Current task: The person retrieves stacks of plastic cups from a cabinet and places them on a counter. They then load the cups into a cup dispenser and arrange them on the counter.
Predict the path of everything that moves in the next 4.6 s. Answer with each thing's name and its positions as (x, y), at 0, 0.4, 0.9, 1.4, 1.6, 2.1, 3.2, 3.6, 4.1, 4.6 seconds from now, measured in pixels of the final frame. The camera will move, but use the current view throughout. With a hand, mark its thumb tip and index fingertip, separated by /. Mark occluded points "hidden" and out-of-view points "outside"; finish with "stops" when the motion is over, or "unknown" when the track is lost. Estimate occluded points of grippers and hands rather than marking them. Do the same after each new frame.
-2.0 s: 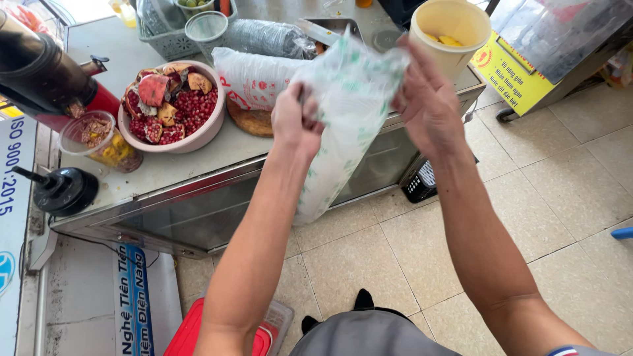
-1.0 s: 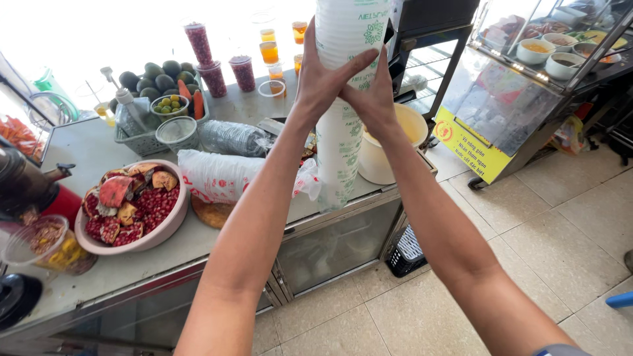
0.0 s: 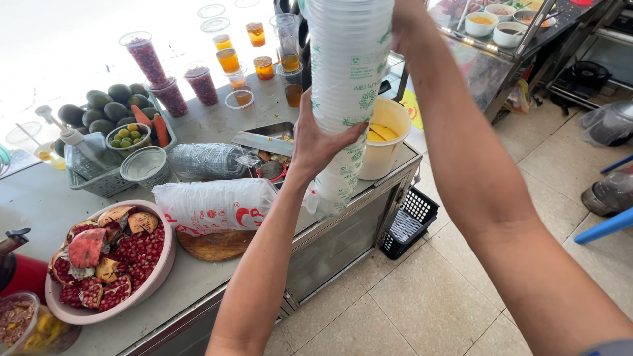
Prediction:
tall stack of clear plastic cups: (346, 74) (341, 85) (351, 104) (363, 107) (368, 106) (378, 103) (395, 94) (437, 7) outside outside
green-printed plastic sleeve: (344, 99) (343, 107) (348, 134) (360, 140) (363, 148) (363, 171) (372, 199) (343, 138) (350, 38) (348, 23)
left hand: (363, 126)/(321, 84) (360, 151)/(311, 106) (363, 183)/(317, 147) (363, 201)/(332, 170) (368, 212)/(334, 181) (374, 212)/(342, 184) (362, 210)/(347, 170) (325, 107)/(323, 119) (344, 9)/(324, 18) outside/(330, 12)
right hand: (357, 17)/(347, 27) (352, 113)/(361, 77) (337, 163)/(364, 113) (351, 140)/(388, 93) (353, 135)/(414, 79) (363, 138)/(402, 84) (388, 138)/(424, 89) outside outside outside

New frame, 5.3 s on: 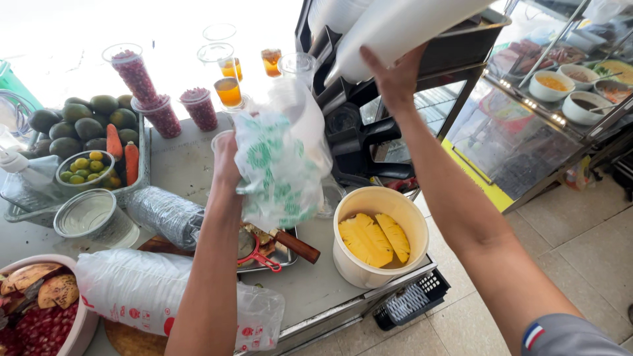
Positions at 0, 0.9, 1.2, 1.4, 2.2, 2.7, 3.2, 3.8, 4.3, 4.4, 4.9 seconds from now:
tall stack of clear plastic cups: (410, 25) (420, 63) (420, 63) (420, 63) (420, 63) hidden hidden hidden hidden hidden hidden
green-printed plastic sleeve: (275, 168) (345, 196) (404, 216) (408, 227) (356, 214) (327, 239) outside outside hidden hidden outside
short stack of clear plastic cups: (303, 119) (372, 127) (445, 158) (522, 161) (546, 56) hidden hidden hidden hidden hidden hidden
left hand: (252, 133)/(256, 131) (335, 129)/(348, 145) (407, 151)/(412, 159) (409, 151)/(423, 156) (319, 161)/(349, 165) (310, 231)/(311, 220) outside outside outside outside outside
right hand: (364, 53)/(420, 19) (387, 106)/(378, 96) (419, 205)/(445, 147) (468, 203)/(512, 145) (468, 100)/(524, 45) (321, 264)/(345, 225) outside outside outside outside outside

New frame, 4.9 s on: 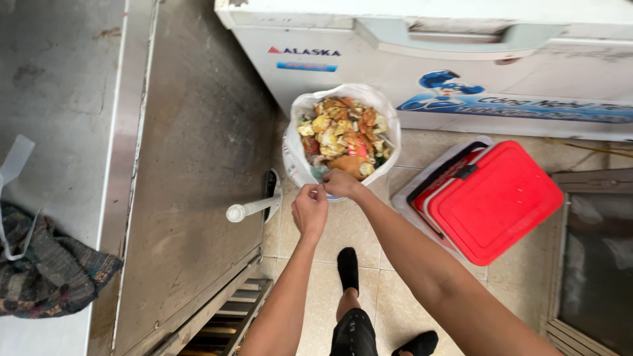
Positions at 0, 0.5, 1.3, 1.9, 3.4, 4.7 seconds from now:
green-printed plastic sleeve: (318, 172) (383, 216) hidden hidden hidden hidden
left hand: (322, 187)/(320, 193) (595, 226)/(590, 196) outside outside outside outside
right hand: (323, 189)/(328, 187) outside/(593, 200) outside outside outside outside

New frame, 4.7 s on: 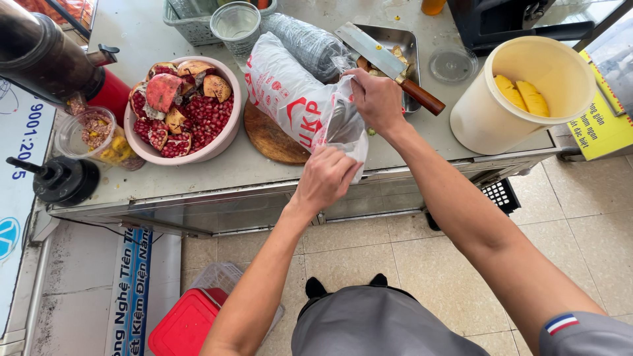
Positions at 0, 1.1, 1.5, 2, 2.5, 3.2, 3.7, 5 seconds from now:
red-printed plastic bag: (302, 104) (288, 104) (291, 103) (302, 113) (287, 77) (321, 102) (317, 126) (354, 114)
stack of clear plastic lids: (292, 89) (292, 89) (292, 89) (297, 89) (292, 54) (318, 79) (319, 85) (372, 110)
left hand: (360, 168)/(348, 170) (261, 161)/(238, 166) (295, 137)/(294, 135) (311, 143)/(342, 84) (292, 79)/(251, 40) (317, 131)/(270, 79) (318, 130)/(294, 92) (306, 94)/(310, 99)
right hand: (352, 81)/(345, 74) (345, 81)/(349, 74) (346, 90)/(348, 78) (364, 100)/(358, 97) (330, 17)/outside (346, 90)/(327, 85) (354, 89)/(340, 79) (423, 116)/(420, 102)

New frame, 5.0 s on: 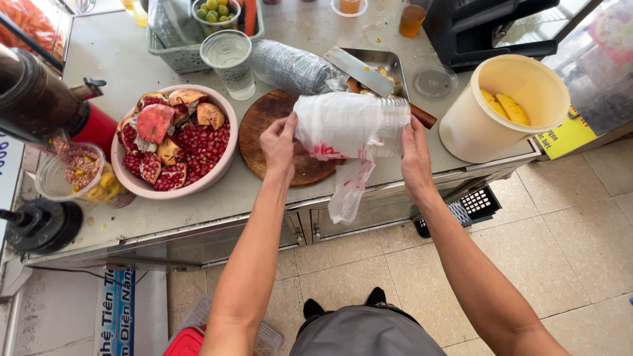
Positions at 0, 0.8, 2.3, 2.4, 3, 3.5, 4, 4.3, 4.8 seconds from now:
red-printed plastic bag: (341, 131) (408, 59) outside outside outside outside (361, 86) stops
stack of clear plastic lids: (356, 126) (388, 59) (389, 44) (389, 42) (385, 34) (423, 47) (452, 45) (428, 11) outside
left hand: (293, 114)/(297, 119) outside outside outside outside outside (391, 65)/(384, 3) outside outside
right hand: (408, 127)/(402, 115) (416, 89)/(382, 79) (416, 71)/(381, 63) (413, 70)/(378, 62) (407, 78)/(381, 63) (445, 78)/(409, 70) (465, 79)/(426, 71) (462, 49)/(427, 39) (544, 4)/(524, 1)

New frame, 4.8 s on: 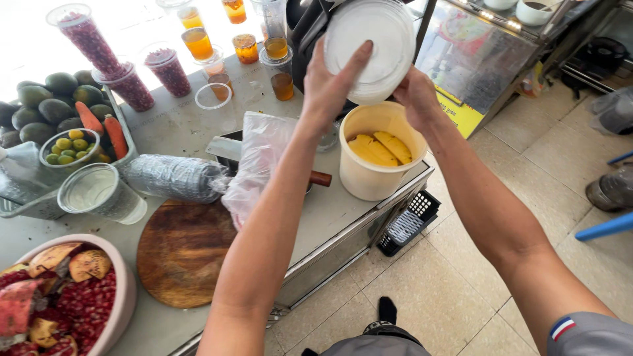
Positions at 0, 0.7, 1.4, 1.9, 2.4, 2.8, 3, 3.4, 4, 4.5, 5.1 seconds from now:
stack of clear plastic lids: (369, 51) (405, 79) (409, 66) (385, 78) (384, 72) (383, 69) (376, 66) (374, 72) (373, 73) (380, 73) (404, 81)
left hand: (368, 48)/(342, 31) (422, 73)/(375, 51) (397, 80)/(365, 93) (372, 94)/(348, 104) (371, 90)/(343, 108) (367, 100)/(331, 82) (365, 100)/(328, 79) (367, 94)/(336, 81) (363, 103)/(333, 80) (332, 93)/(308, 74) (258, 178)/(252, 174)
right hand: (401, 59)/(386, 58) (377, 81)/(365, 80) (407, 67)/(413, 49) (380, 84)/(390, 71) (381, 80)/(397, 46) (367, 93)/(358, 63) (381, 101)/(362, 75) (376, 106)/(356, 84) (370, 104)/(353, 82) (384, 85)/(369, 79) (311, 230)/(302, 160)

